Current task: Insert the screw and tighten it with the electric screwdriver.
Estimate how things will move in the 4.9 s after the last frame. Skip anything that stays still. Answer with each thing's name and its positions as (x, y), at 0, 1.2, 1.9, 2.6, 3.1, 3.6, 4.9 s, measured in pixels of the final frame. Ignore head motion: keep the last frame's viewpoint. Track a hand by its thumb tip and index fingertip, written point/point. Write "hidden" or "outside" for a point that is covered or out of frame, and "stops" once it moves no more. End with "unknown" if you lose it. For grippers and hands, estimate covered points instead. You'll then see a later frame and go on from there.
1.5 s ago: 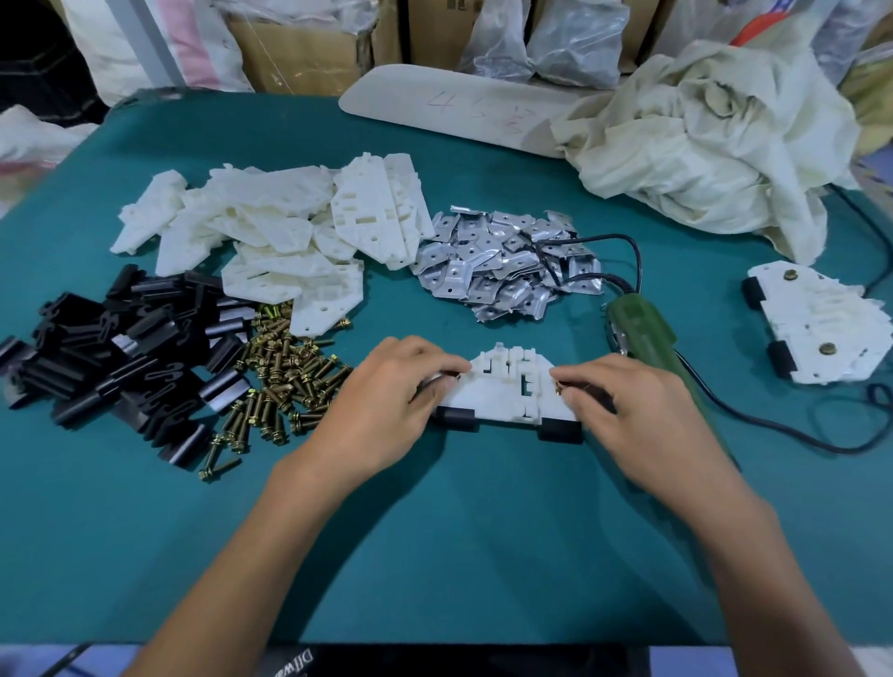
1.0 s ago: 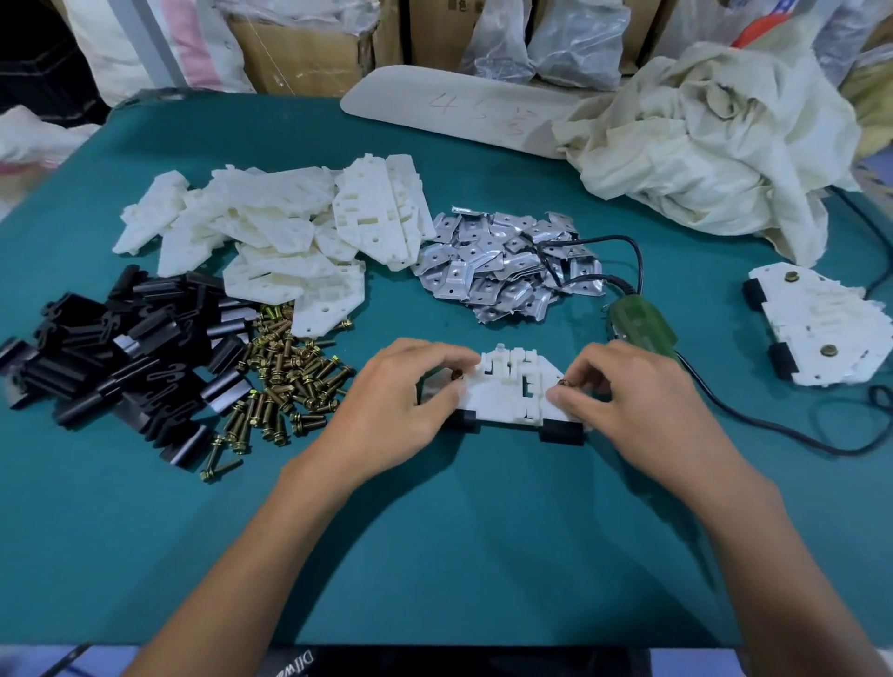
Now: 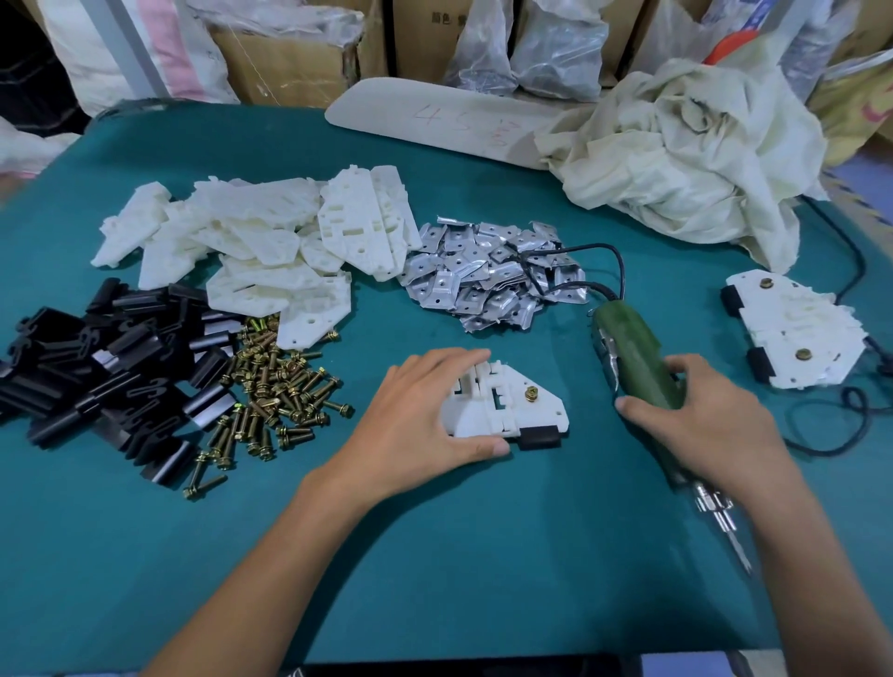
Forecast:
green electric screwdriver: (649, 391) (694, 219) (666, 198) (663, 195) (640, 197) (635, 196) (717, 195)
left hand: (512, 449)/(490, 349) (508, 446)/(489, 352) (510, 444)/(488, 354) (510, 446)/(487, 354) (515, 444)/(488, 351) (514, 443)/(485, 349) (535, 462)/(491, 362)
right hand: (616, 400)/(653, 378) (716, 180)/(634, 205) (565, 211)/(579, 238) (557, 232)/(570, 260) (537, 243)/(549, 269) (539, 237)/(551, 263) (603, 214)/(613, 252)

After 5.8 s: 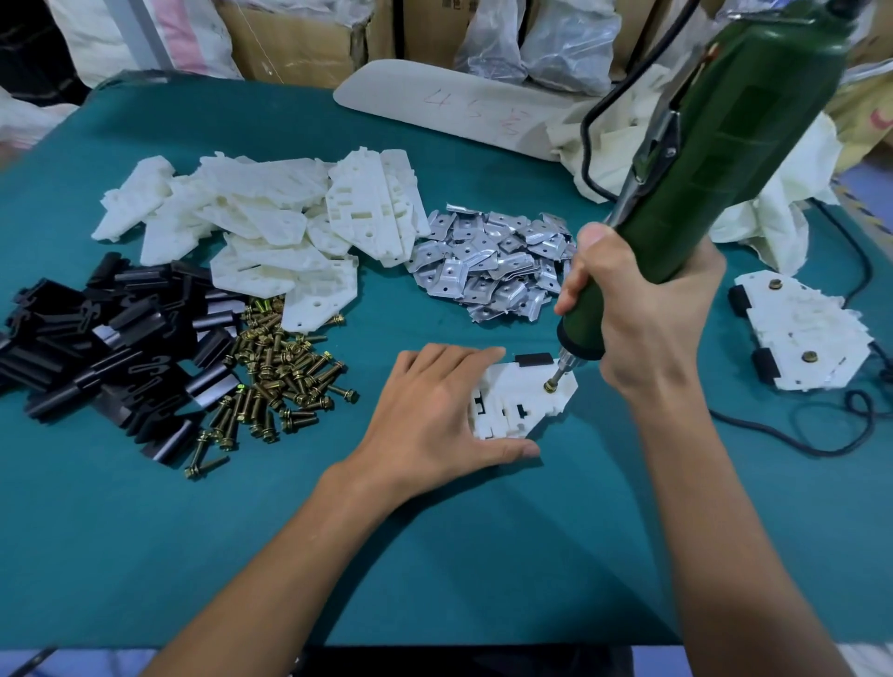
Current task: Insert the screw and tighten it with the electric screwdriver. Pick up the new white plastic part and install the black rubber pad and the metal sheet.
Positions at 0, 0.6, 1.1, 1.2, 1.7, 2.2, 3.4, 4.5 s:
green electric screwdriver: (698, 181) (699, 161) (681, 328) (654, 370) (640, 397) (683, 369) stops
white plastic plate with black pads: (502, 405) (492, 397) (479, 380) (480, 376) (476, 365) (548, 338) (806, 305) (836, 297)
brass screw: hidden hidden hidden hidden hidden (490, 392) hidden (847, 349)
brass screw: (550, 385) (551, 381) (538, 361) (536, 358) (533, 346) (579, 294) (772, 279) (797, 276)
left hand: (539, 447)/(500, 350) (537, 447)/(499, 327) (527, 434)/(486, 309) (526, 432)/(483, 307) (524, 426)/(473, 301) (529, 421)/(485, 300) (500, 386)/(472, 319) (423, 261)/(352, 179)
right hand: (584, 225)/(589, 256) (586, 193)/(601, 234) (644, 295)/(665, 310) (627, 335)/(653, 350) (630, 358)/(661, 350) (530, 350)/(537, 326) (745, 341)/(814, 284) (653, 426)/(683, 352)

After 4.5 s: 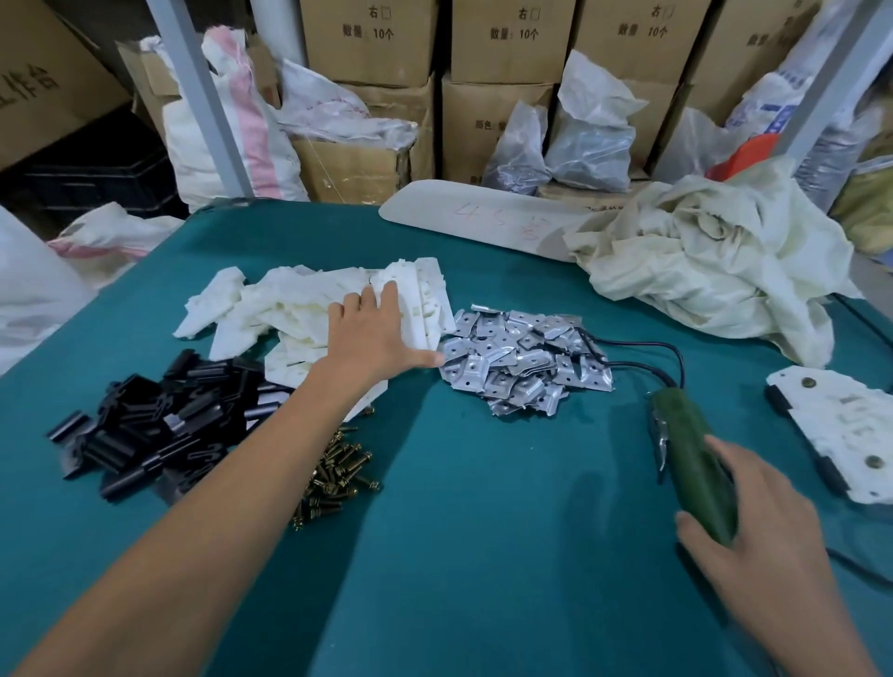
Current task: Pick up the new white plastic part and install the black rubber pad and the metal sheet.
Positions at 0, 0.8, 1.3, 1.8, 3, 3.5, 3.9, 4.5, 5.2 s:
white plastic plate: (405, 300) (493, 480) (486, 517) (483, 517) (483, 517) (491, 515) (491, 500) (499, 501) (502, 503)
black rubber pad: hidden hidden hidden hidden (536, 429) (538, 445) (535, 442) (519, 438) (520, 443)
left hand: (447, 357)/(388, 287) (537, 572)/(462, 410) (318, 404)/(315, 380) (288, 400)/(284, 399) (435, 430)/(433, 392) (512, 478)/(468, 448) (490, 454)/(481, 433) (445, 423)/(455, 411) (431, 402)/(414, 416)
right hand: (678, 531)/(701, 453) (512, 412)/(529, 377) (499, 441)/(494, 419) (492, 433)/(490, 414) (542, 429)/(531, 407) (546, 439)/(533, 429) (532, 437)/(517, 424) (525, 427)/(530, 418) (529, 430)/(531, 424)

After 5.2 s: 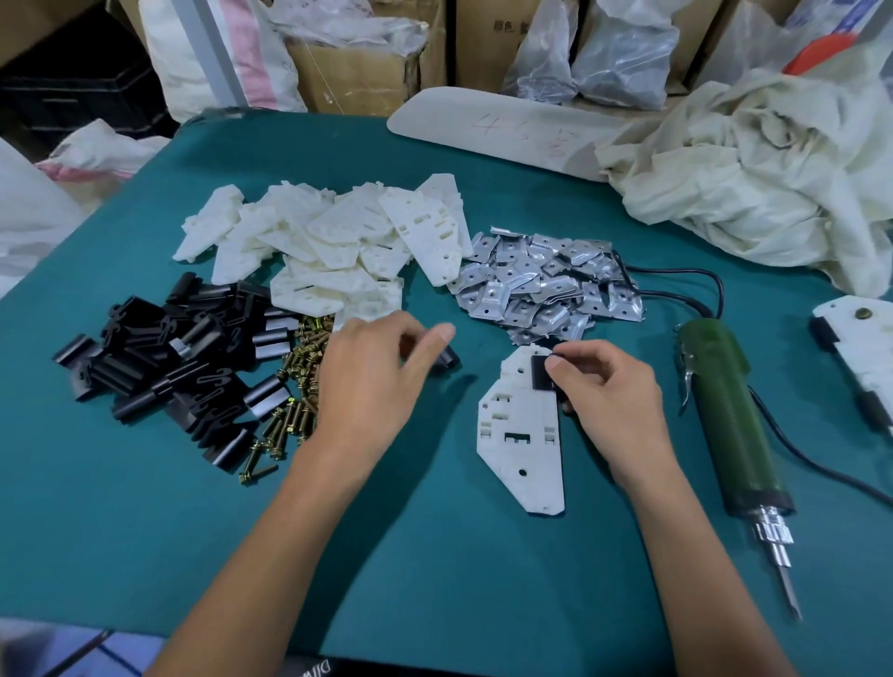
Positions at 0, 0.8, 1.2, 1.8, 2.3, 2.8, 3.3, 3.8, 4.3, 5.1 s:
white plastic plate: (522, 433) (525, 433) (531, 435) (472, 358) (464, 365) (517, 452) stops
black rubber pad: (543, 373) (549, 374) (564, 379) (474, 288) (468, 300) (535, 384) (536, 393) (536, 393) (536, 393) (544, 392)
black rubber pad: (444, 360) (564, 334) (588, 342) (528, 381) (499, 398) (555, 497) stops
stamped metal sheet: hidden hidden hidden hidden hidden hidden hidden (452, 340) (444, 367) (513, 387)
left hand: (450, 328)/(432, 343) (489, 316)/(489, 351) (556, 420)/(517, 382) (462, 333)/(453, 320) (455, 332)/(446, 329) (503, 371)/(484, 355) (509, 305)/(481, 263) (433, 362)/(436, 362) (431, 375)/(455, 306) (520, 403)/(533, 321)
right hand: (553, 360)/(555, 354) (574, 340)/(574, 317) (597, 352)/(583, 324) (539, 377)/(514, 352) (500, 386)/(505, 374) (538, 364)/(536, 364) (557, 350)/(555, 357) (561, 347)/(559, 355) (560, 348)/(557, 354) (559, 371)/(538, 367)

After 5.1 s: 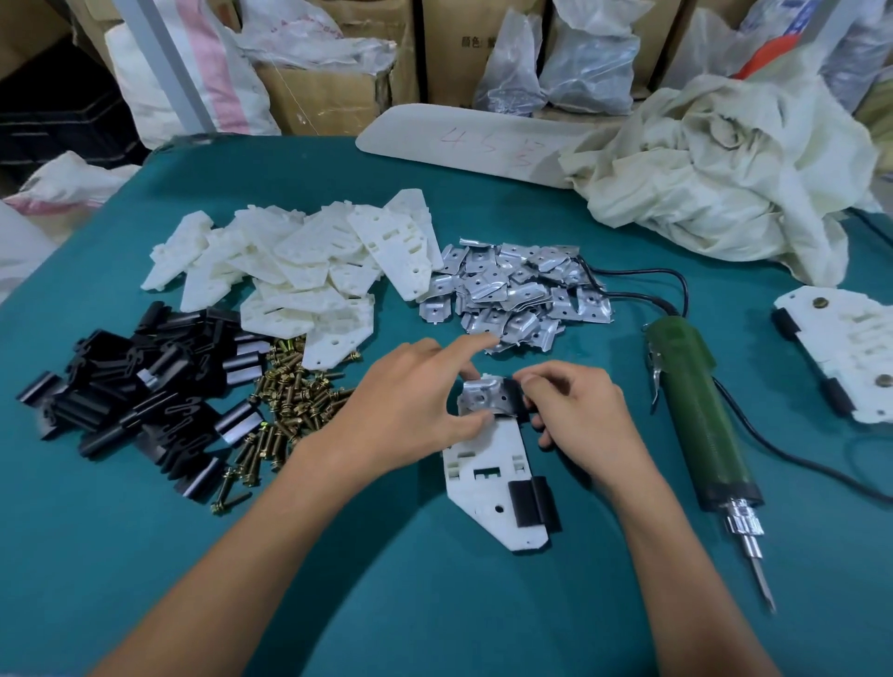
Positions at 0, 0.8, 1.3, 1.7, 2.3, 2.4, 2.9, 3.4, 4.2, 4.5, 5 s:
white plastic plate: (490, 466) (474, 441) (469, 444) (466, 445) (476, 446) (477, 447) (471, 455) (471, 455) (479, 448) (478, 448) (466, 348)
black rubber pad: (516, 399) hidden hidden hidden hidden hidden (518, 397) (518, 397) (516, 395) (514, 393) (504, 288)
black rubber pad: (533, 503) (506, 491) (502, 494) (499, 495) (513, 495) (509, 496) (503, 496) (503, 496) (513, 487) (512, 483) (513, 387)
stamped metal sheet: (484, 396) (490, 371) (486, 372) (483, 374) (485, 378) (489, 382) (489, 389) (489, 389) (486, 391) (484, 389) (474, 283)
stamped metal sheet: (435, 310) (435, 310) (435, 310) (435, 310) (435, 310) (435, 310) (441, 302) (438, 392) (476, 490) (475, 489) (477, 393)
left hand: (491, 412)/(500, 330) (474, 382)/(478, 392) (466, 388)/(465, 409) (462, 383)/(456, 412) (461, 388)/(456, 420) (460, 379)/(466, 386) (454, 304)/(416, 287) (438, 413)/(416, 339) (478, 513)/(483, 418) (477, 514)/(478, 426) (478, 423)/(466, 355)
right hand: (530, 377)/(509, 375) (512, 369)/(517, 356) (511, 371)/(514, 358) (507, 369)/(512, 358) (502, 369)/(513, 360) (506, 370)/(518, 369) (525, 356)/(525, 359) (533, 415)/(526, 417) (513, 491)/(515, 481) (509, 487)/(514, 477) (500, 400)/(506, 374)

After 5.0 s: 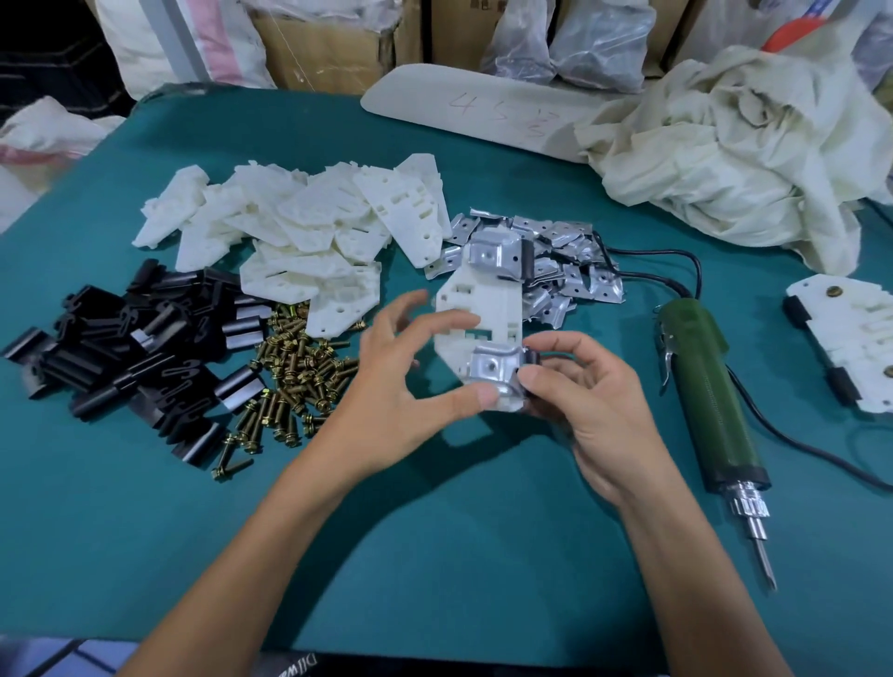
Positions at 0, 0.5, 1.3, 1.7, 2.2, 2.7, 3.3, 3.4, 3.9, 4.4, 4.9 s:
white plastic plate: (481, 321) (478, 327) (476, 322) (475, 325) (472, 326) (467, 331) (475, 360) (479, 372) (525, 426) (482, 402) (482, 402)
black rubber pad: (526, 260) (522, 263) (517, 256) (513, 264) (505, 280) (500, 280) (505, 315) (498, 336) (468, 387) (438, 437) (438, 437)
black rubber pad: (529, 363) (529, 367) (528, 356) (522, 361) (521, 361) (517, 367) (527, 390) (532, 397) (535, 451) hidden hidden
stamped metal sheet: (494, 253) (491, 259) (485, 254) (482, 260) (475, 278) (469, 280) (477, 313) (471, 330) hidden hidden hidden
stamped metal sheet: (494, 367) (495, 373) (497, 370) (492, 372) (480, 360) (478, 368) (488, 385) (494, 392) hidden hidden hidden
left hand: (494, 398)/(483, 328) (489, 394)/(474, 320) (481, 387)/(475, 321) (478, 384)/(473, 319) (446, 359)/(460, 325) (452, 358)/(454, 310) (453, 371)/(456, 337) (467, 387)/(457, 349) (510, 423)/(505, 401) (329, 338)/(334, 340) (309, 346)/(319, 343)
right hand: (513, 376)/(523, 349) (524, 375)/(527, 350) (526, 370)/(523, 338) (519, 370)/(516, 341) (510, 389)/(517, 334) (510, 395)/(514, 337) (515, 435)/(511, 366) (521, 443)/(517, 379) (529, 483)/(527, 401) (466, 355)/(454, 338) (364, 358)/(370, 352)

